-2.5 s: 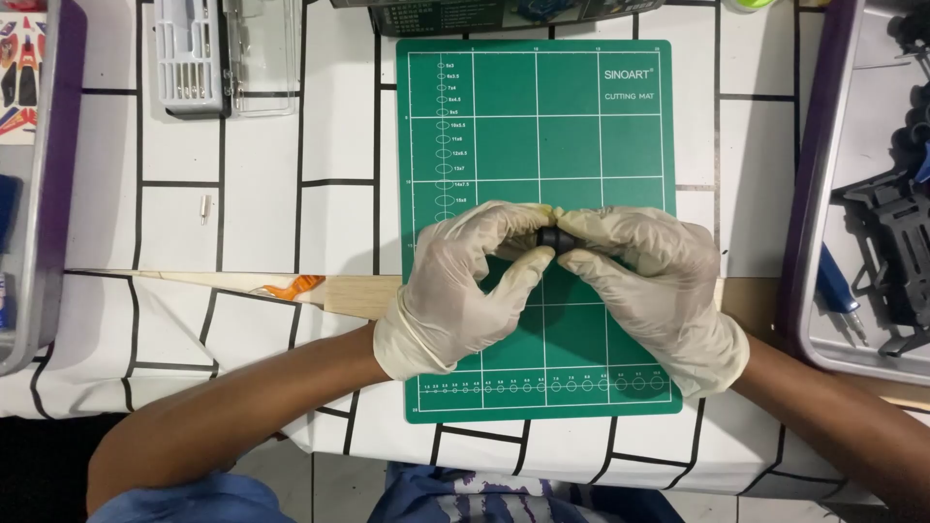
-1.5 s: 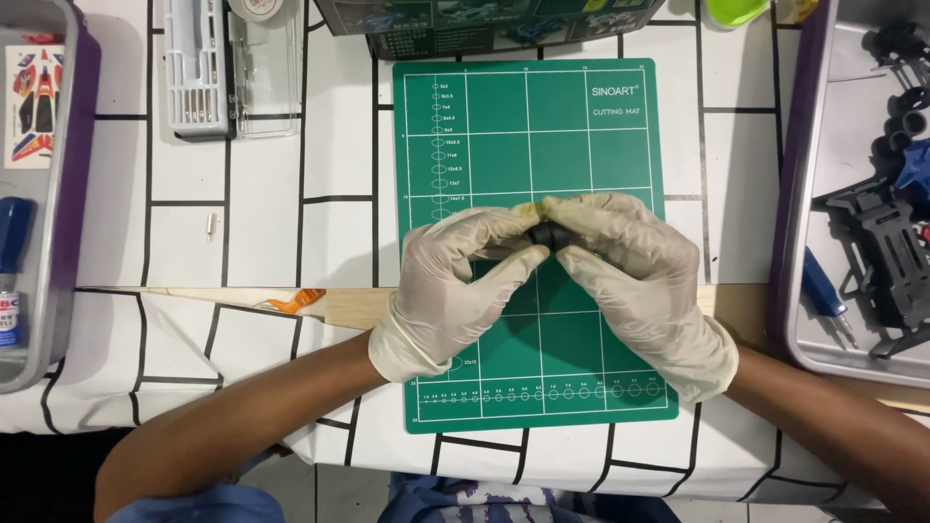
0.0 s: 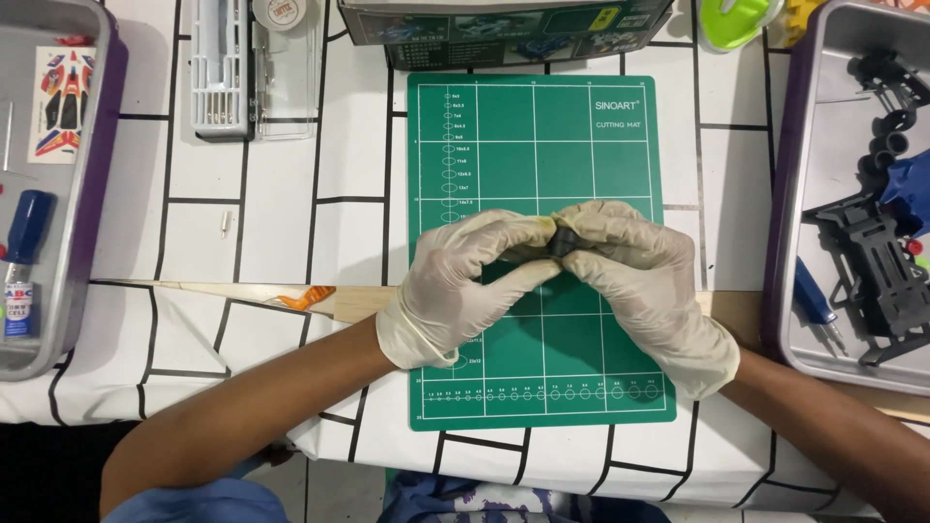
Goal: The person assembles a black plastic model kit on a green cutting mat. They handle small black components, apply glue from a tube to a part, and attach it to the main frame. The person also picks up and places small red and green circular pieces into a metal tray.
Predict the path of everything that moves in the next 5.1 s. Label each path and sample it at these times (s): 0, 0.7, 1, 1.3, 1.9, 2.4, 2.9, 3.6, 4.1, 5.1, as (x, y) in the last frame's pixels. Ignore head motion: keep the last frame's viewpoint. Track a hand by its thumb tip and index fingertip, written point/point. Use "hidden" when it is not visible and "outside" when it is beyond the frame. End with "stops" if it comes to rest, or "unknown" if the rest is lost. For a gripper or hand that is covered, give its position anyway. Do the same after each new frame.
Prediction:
black toy wheel: (562, 241) (553, 248) (553, 253) (548, 251) (549, 248) (556, 243) outside hidden hidden hidden
left hand: (554, 265)/(549, 233) (550, 262)/(551, 235) (549, 264)/(541, 255) (546, 258)/(534, 248) (556, 266)/(551, 239) (562, 261)/(553, 208) (560, 275)/(539, 150) (545, 273)/(558, 195) (543, 268)/(551, 198) (549, 269)/(562, 222)
right hand: (569, 265)/(578, 228) (560, 272)/(574, 249) (560, 273)/(560, 250) (544, 264)/(550, 241) (555, 256)/(564, 226) (568, 245)/(570, 225) outside (906, 185)/(884, 179) (875, 177)/(884, 158) (763, 151)/(768, 97)

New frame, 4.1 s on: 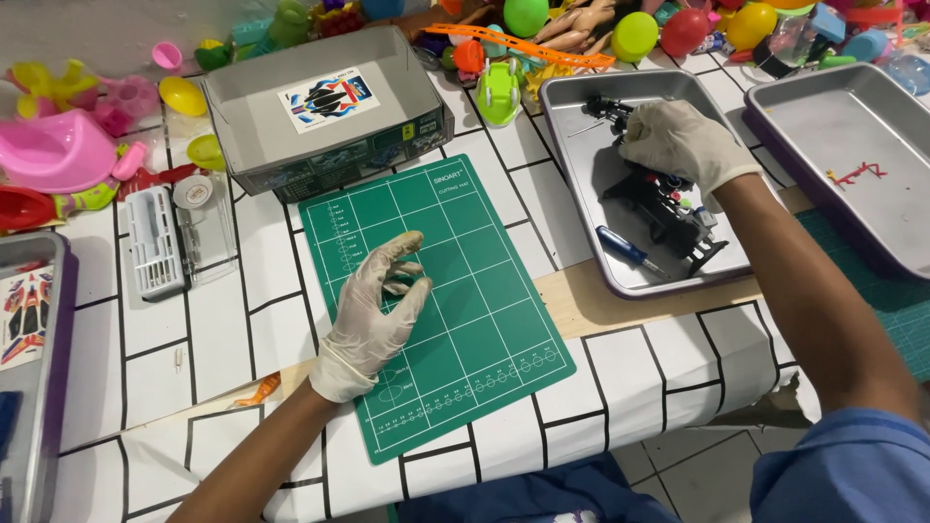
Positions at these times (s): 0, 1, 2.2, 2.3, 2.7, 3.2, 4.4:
black toy wheel: hidden (552, 142) (423, 261) (424, 261) (423, 269) (425, 278) (421, 271)
left hand: (429, 281)/(416, 235) (431, 279)/(427, 246) (423, 274)/(410, 254) (425, 272)/(411, 248) (427, 271)/(420, 256) (428, 280)/(424, 265) (422, 279)/(414, 262)
right hand: (627, 158)/(629, 146) (540, 164)/(525, 135) (426, 270)/(420, 243) (425, 267)/(420, 241) (426, 279)/(423, 251) (438, 287)/(434, 269) (432, 275)/(421, 246)

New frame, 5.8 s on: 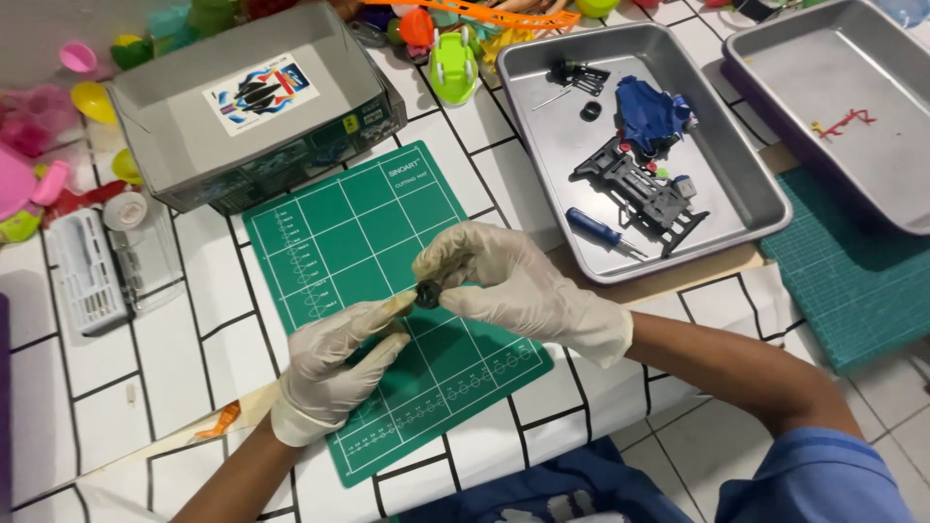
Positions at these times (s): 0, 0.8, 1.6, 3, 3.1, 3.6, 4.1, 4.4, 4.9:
black toy wheel: (427, 293) (671, 190) hidden (717, 193) stops
black toy wheel: (590, 110) (590, 110) (590, 110) (588, 111) (588, 111) (589, 114) (407, 259) (366, 291) (375, 290)
left hand: (419, 330)/(405, 302) (376, 320)/(360, 276) (379, 323)/(344, 301) (378, 324)/(326, 319) (381, 321)/(335, 310) (384, 316)/(342, 287) (392, 320)/(367, 267) (381, 305)/(360, 262) (383, 299)/(367, 275)
right hand: (432, 297)/(419, 262) (662, 205)/(670, 180) (641, 164)/(656, 152) (603, 117)/(586, 108) (599, 113)/(581, 103) (599, 115)/(584, 108) (418, 277)/(401, 236) (389, 295)/(372, 267) (396, 293)/(386, 268)

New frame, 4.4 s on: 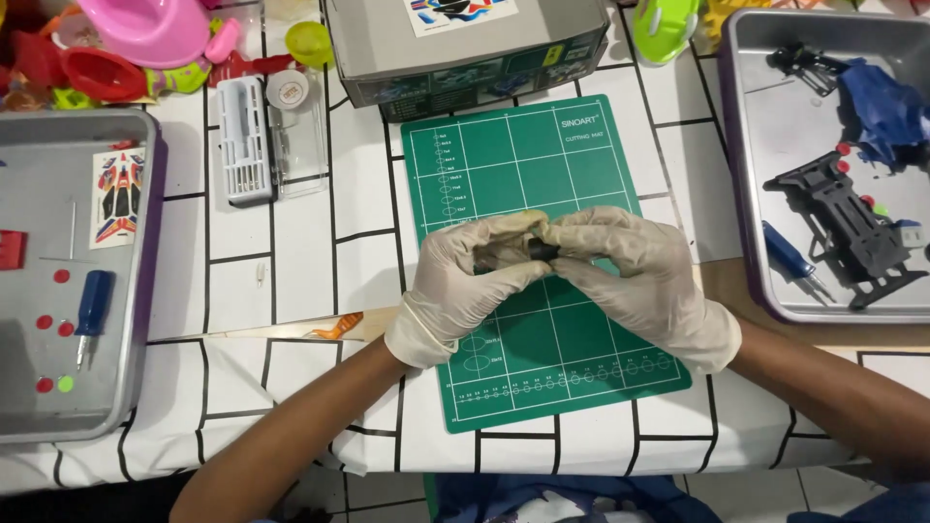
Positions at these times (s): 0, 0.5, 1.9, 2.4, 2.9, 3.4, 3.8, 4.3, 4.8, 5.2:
black toy wheel: (542, 248) (537, 249) (528, 238) (542, 244) (535, 250) (758, 203) outside (873, 189) (879, 198) (879, 198)
black toy wheel: (782, 60) (782, 60) (782, 60) (782, 60) (782, 60) (782, 60) (782, 60) (782, 60) (782, 60) (749, 82)
left hand: (557, 269)/(543, 216) (543, 260)/(531, 229) (542, 246)/(533, 211) (546, 258)/(537, 222) (540, 260)/(530, 241) (532, 239)/(525, 196) (531, 248)/(539, 222) (533, 252)/(540, 228) stops
right hand: (556, 259)/(555, 225) (554, 258)/(554, 228) (543, 248)/(542, 214) (552, 253)/(552, 225) (543, 254)/(540, 236) (751, 218)/(747, 176) outside (900, 194)/(889, 167) (864, 97)/(845, 82) (775, 62)/(795, 46)

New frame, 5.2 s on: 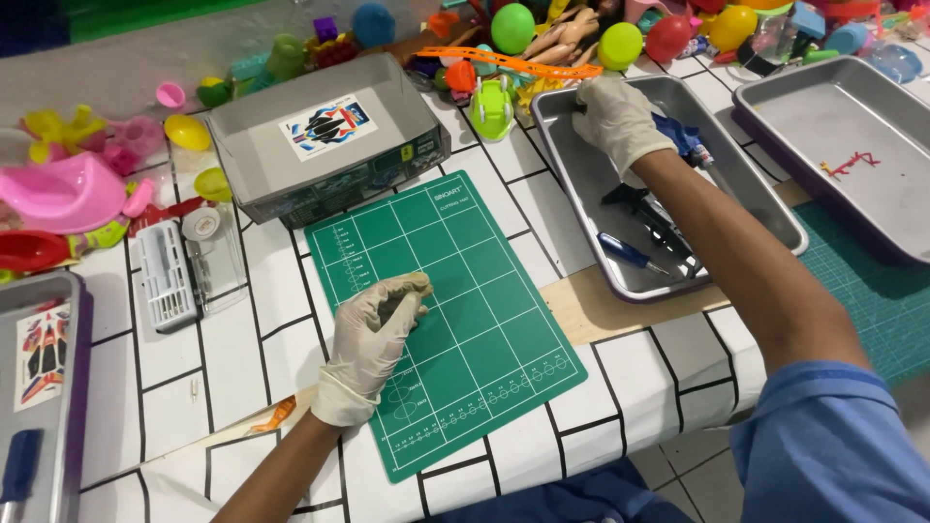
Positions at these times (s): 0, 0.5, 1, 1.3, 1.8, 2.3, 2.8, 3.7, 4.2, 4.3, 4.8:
black toy wheel: (565, 134) (531, 164) (489, 201) (423, 289) (431, 282) (430, 291) (427, 282) (437, 290) (433, 297) (431, 298) (508, 223)
left hand: (417, 296)/(426, 278) (418, 299)/(427, 280) (425, 286)/(425, 273) (428, 284)/(424, 269) (437, 295)/(420, 271) (435, 300)/(420, 281) (428, 290)/(414, 270) (437, 305)/(424, 283) (430, 314)/(423, 292) (429, 316)/(422, 297) (395, 276)/(348, 231)
right hand: (580, 117)/(590, 104) (578, 116)/(590, 112) (493, 216)/(487, 201) (434, 310)/(429, 289) (442, 285)/(434, 264) (437, 297)/(430, 275) (429, 285)/(428, 270) (443, 292)/(435, 278) (442, 302)/(438, 287) (438, 301)/(436, 292) (508, 222)/(499, 207)

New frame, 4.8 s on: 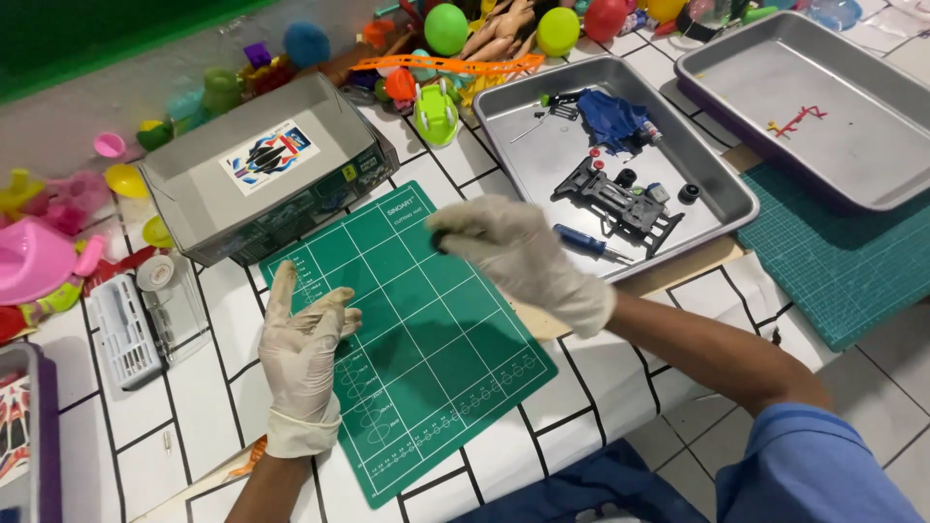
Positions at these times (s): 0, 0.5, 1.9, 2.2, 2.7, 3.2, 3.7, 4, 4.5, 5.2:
black toy wheel: (440, 240) (670, 184) (670, 184) (670, 184) (670, 184) (670, 184) (670, 184) (670, 184) (670, 184) hidden
black plastic car chassis: (618, 205) (618, 205) (644, 168) (648, 161) (399, 259) (386, 295) stops
small silver motor with blue and red end: (657, 193) hidden hidden hidden hidden (676, 176) (713, 155) (592, 193) (426, 278) (423, 307)
tiny white plastic gear: hidden hidden hidden hidden (630, 225) (630, 225) (555, 250) (502, 268) (400, 302) (414, 326)
left hand: (343, 305)/(292, 266) (358, 316)/(336, 281) (599, 174)/(620, 103) (627, 156)/(634, 115) (370, 270)/(344, 263) (573, 300)/(546, 297) (609, 210)/(614, 210) (550, 232)/(548, 224) (406, 301)/(395, 285) (422, 330)/(400, 312)
right hand: (442, 238)/(429, 225) (642, 157)/(640, 144) (673, 153)/(638, 130) (696, 145)/(651, 128) (673, 207)/(660, 182) (676, 191)/(667, 172) (727, 155)/(713, 136) (595, 195)/(589, 172) (412, 283)/(414, 251) (428, 301)/(420, 280)

